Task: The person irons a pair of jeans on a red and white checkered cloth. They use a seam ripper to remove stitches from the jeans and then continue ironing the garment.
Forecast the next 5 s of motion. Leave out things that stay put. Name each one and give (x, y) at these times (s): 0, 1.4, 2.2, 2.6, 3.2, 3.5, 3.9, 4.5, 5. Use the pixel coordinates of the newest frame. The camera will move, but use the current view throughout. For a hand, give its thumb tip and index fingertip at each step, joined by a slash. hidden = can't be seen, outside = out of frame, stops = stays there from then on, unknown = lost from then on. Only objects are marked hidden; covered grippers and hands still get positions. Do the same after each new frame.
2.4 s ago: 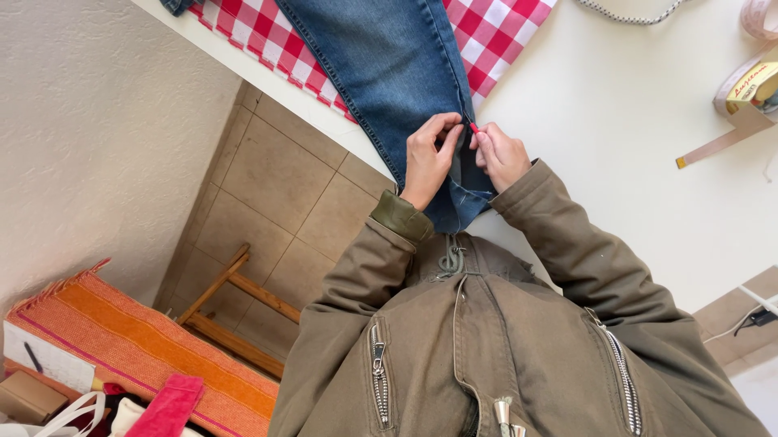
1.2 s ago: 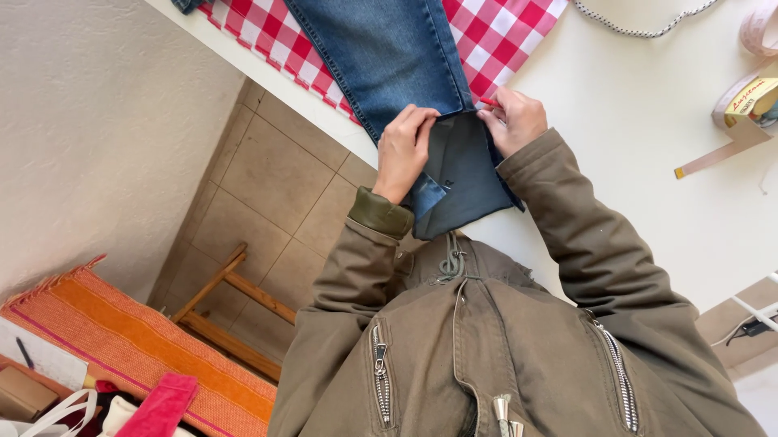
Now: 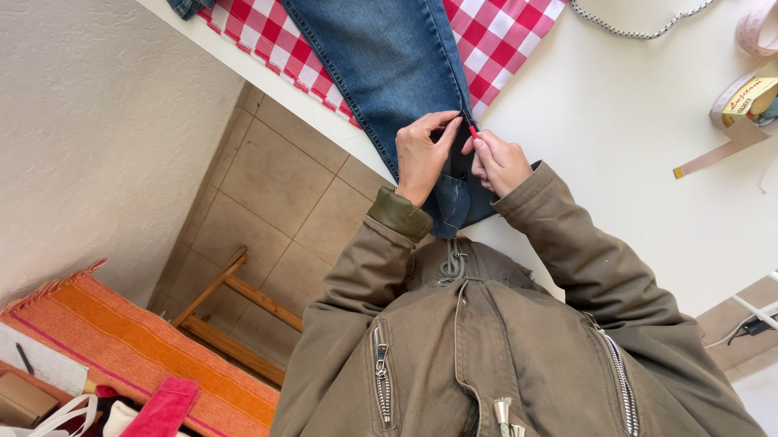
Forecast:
blue denim jeans: (395, 67) (390, 60) (385, 58) (385, 58) (384, 58) (385, 58) (385, 58) (386, 62) (380, 60)
red seam ripper: (473, 131) (485, 101) (467, 128) (471, 132) (465, 131) (465, 123) (474, 95) (492, 88) (483, 95)
left hand: (457, 119)/(454, 112) (437, 113)/(436, 109) (449, 110)/(447, 103) (450, 111)/(447, 104) (451, 110)/(449, 105) (451, 110)/(449, 104) (453, 118)/(454, 112) (432, 114)/(430, 113) (445, 104)/(442, 99)
right hand: (477, 139)/(468, 153) (474, 113)/(490, 112) (468, 138)/(462, 144) (467, 139)/(470, 140) (463, 143)/(461, 141) (466, 135)/(461, 140) (479, 110)/(472, 118) (480, 102)/(493, 99) (473, 112)/(482, 111)

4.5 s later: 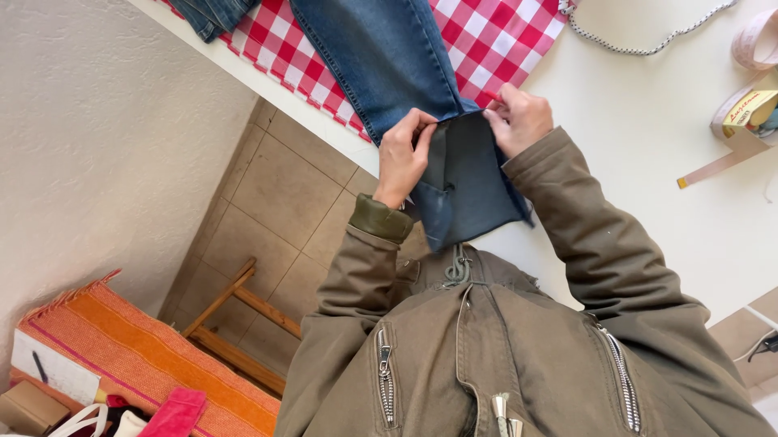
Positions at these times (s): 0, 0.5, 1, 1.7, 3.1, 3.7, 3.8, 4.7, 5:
blue denim jeans: (391, 73) (386, 71) (386, 70) (386, 71) (387, 68) (386, 64) stops
red seam ripper: (495, 97) (486, 104) (471, 133) (466, 130) (471, 110) (468, 107) (473, 101) (456, 127) (456, 126)
left hand: (436, 123)/(434, 121) (449, 113)/(445, 108) (450, 115)/(448, 109) (449, 115)/(448, 108) (443, 116)/(441, 109) stops
right hand: (483, 111)/(495, 108) (476, 120)/(485, 119) (470, 141)/(468, 144) (475, 133)/(462, 151) (473, 121)/(479, 116) (457, 113)/(465, 105) (459, 110)/(469, 102) (462, 132)/(451, 146) (463, 127)/(449, 144)

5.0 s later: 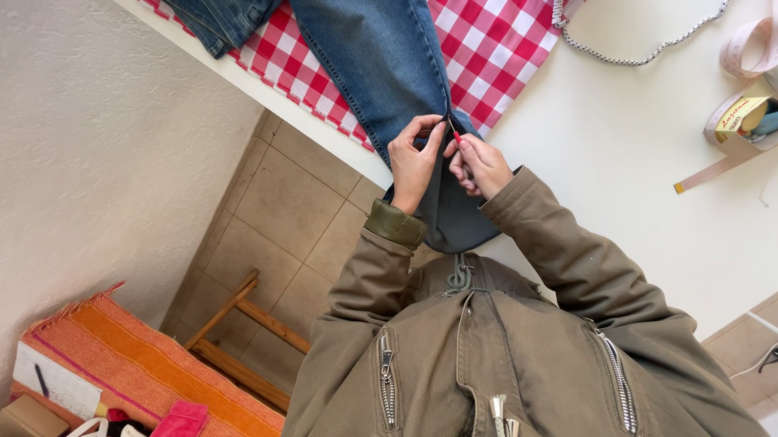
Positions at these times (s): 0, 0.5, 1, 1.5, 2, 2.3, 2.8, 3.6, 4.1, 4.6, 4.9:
blue denim jeans: (384, 76) (383, 74) (389, 74) (387, 70) (390, 68) (380, 62) (377, 50) (375, 39) stops
red seam ripper: (457, 138) (456, 137) (457, 134) (459, 135) (458, 129) (452, 144) (465, 98) (451, 118) (454, 112) (450, 117) (449, 111)
left hand: (441, 123)/(440, 118) (443, 125)/(442, 112) (445, 125)/(443, 109) (445, 123)/(445, 104) (446, 124)/(447, 103) (439, 118)/(439, 102) (433, 110)/(428, 112) (435, 93)/(435, 86) stops
right hand: (464, 139)/(450, 155) (464, 135)/(449, 152) (463, 131)/(455, 145) (464, 133)/(456, 147) (467, 124)/(458, 136) (462, 139)/(453, 152) (460, 106)/(472, 101) (453, 127)/(448, 127) (463, 115)/(453, 131) (457, 121)/(447, 134) (455, 114)/(445, 128)

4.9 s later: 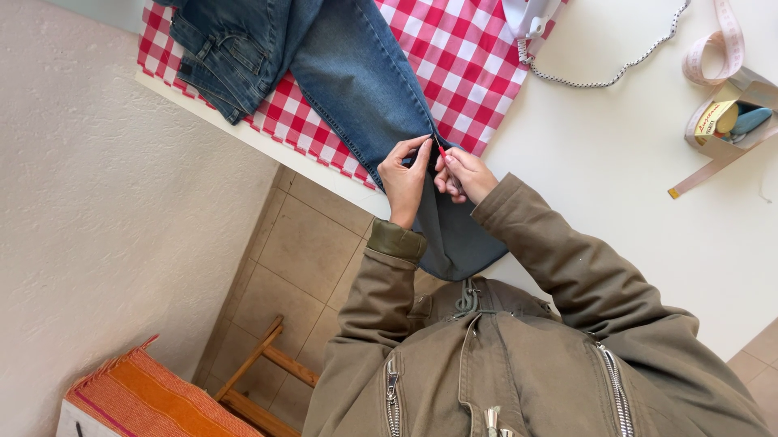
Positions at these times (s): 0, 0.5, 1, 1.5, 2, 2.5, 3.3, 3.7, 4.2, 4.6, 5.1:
blue denim jeans: (368, 101) (368, 101) (368, 100) (371, 101) (373, 102) (372, 106) (332, 105) (407, 108) (457, 138) (458, 115) (403, 91)
red seam ripper: (442, 153) (441, 154) (443, 151) (448, 152) (463, 127) (462, 135) (607, 182) outside stops
left hand: (427, 141)/(427, 134) (426, 141)/(426, 135) (426, 141)/(426, 136) (427, 144)/(426, 139) (428, 147)/(427, 142) (421, 145)/(417, 139) (375, 149)/(363, 124) (448, 112)/(454, 88) (473, 112)/(475, 69) (465, 47)/(456, 29) outside
right hand: (448, 155)/(440, 168) (447, 156)/(440, 169) (448, 151)/(443, 163) (452, 147)/(449, 161) (455, 127)/(456, 127) (461, 134)/(466, 126) (560, 161)/(558, 154) (520, 216)/(528, 223) (548, 250)/(559, 255) (547, 242)/(554, 236) (550, 195)/(561, 189)

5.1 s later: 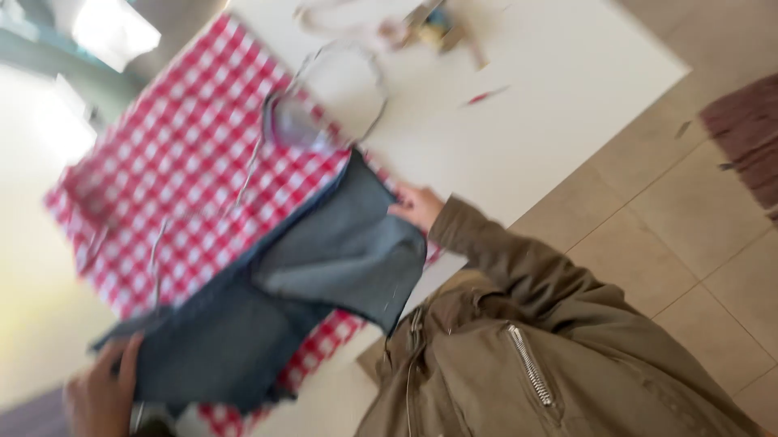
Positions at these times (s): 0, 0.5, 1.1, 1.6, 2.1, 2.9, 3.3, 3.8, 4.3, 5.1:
blue denim jeans: (243, 316) (256, 319) (261, 317) (268, 331) (241, 351) (239, 338) (241, 336) (246, 333) (246, 331) (257, 332)
left hand: (134, 341)/(128, 350) (178, 350)/(167, 345) (268, 267)/(249, 258) (244, 315)/(241, 312) (342, 287)/(333, 283) (298, 237)/(289, 212) (300, 232)/(293, 200) (313, 235)/(316, 203) (317, 234)/(319, 202) (376, 241)/(311, 205)
right hand: (388, 210)/(393, 196) (393, 225)/(389, 211) (384, 272)/(381, 270) (430, 333)/(442, 338) (397, 263)/(389, 248) (372, 261)/(348, 262) (346, 262)/(321, 219) (351, 258)/(328, 221) (402, 272)/(376, 259) (418, 282)/(399, 277)

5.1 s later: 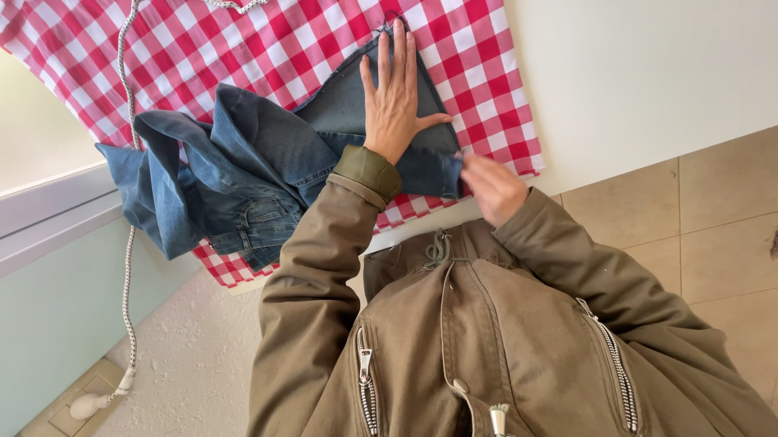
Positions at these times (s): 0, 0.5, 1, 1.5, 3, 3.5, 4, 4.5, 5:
blue denim jeans: (282, 154) (285, 154) (283, 148) (281, 149) (295, 146) (257, 131) (257, 136) (273, 145) (277, 145)
left hand: (450, 119)/(405, 32) (450, 115)/(401, 32) (432, 74)/(396, 9) (425, 168)/(415, 146) (348, 78)/(332, 57) (292, 42)/(274, 9) (359, 107)/(388, 88) (405, 111)/(412, 86) (410, 104)/(424, 67)
right hand: (475, 187)/(458, 172) (470, 178)/(462, 161) (469, 174)/(463, 158) (469, 175)/(463, 156) (462, 202)/(475, 199) (450, 122)/(457, 91) (429, 165)/(419, 158) (445, 144)/(436, 122) (434, 122)/(427, 83)

